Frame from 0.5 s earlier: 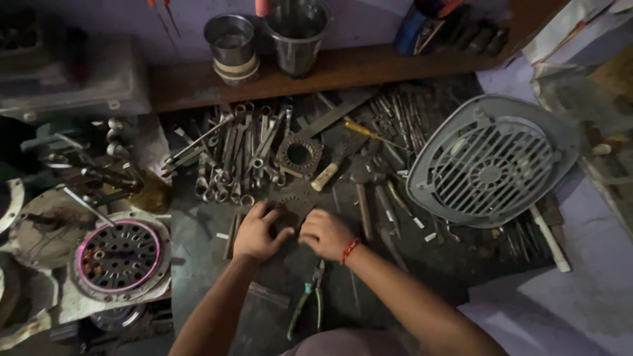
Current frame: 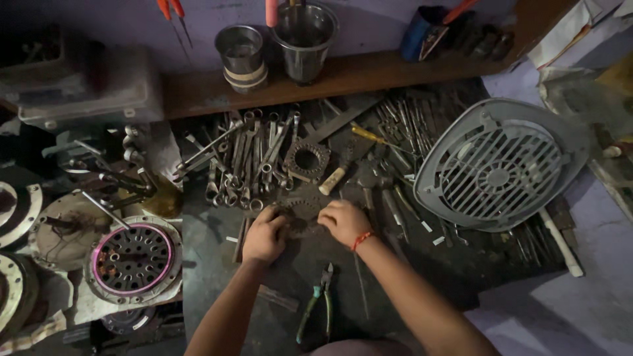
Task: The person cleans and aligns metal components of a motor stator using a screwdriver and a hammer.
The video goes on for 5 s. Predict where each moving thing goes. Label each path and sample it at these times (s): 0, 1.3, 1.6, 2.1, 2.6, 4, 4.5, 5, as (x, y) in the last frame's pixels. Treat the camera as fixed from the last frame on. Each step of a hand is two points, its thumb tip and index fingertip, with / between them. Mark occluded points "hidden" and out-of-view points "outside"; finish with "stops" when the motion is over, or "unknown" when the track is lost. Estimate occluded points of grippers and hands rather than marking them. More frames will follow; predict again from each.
left hand: (288, 228)/(290, 218) (280, 232)/(289, 220) (275, 232)/(289, 218) (285, 231)/(290, 221) (282, 231)/(293, 223) (280, 229)/(290, 224) (279, 229)/(288, 226) (285, 230)/(285, 222)
right hand: (316, 225)/(318, 224) (308, 248)/(310, 234) (307, 251)/(308, 237) (313, 234)/(317, 217) (309, 249)/(306, 235) (311, 227)/(314, 225) (306, 231)/(309, 229) (318, 216)/(323, 216)

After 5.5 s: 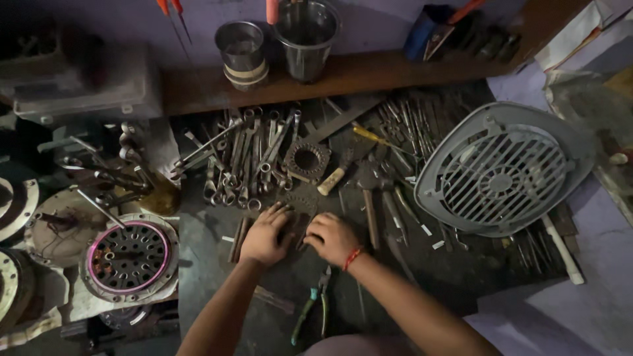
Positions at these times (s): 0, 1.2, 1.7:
left hand: (292, 236)/(293, 215) (279, 233)/(288, 223) (281, 231)/(285, 221)
right hand: (307, 239)/(312, 235) (310, 236)/(305, 216) (306, 249)/(303, 224)

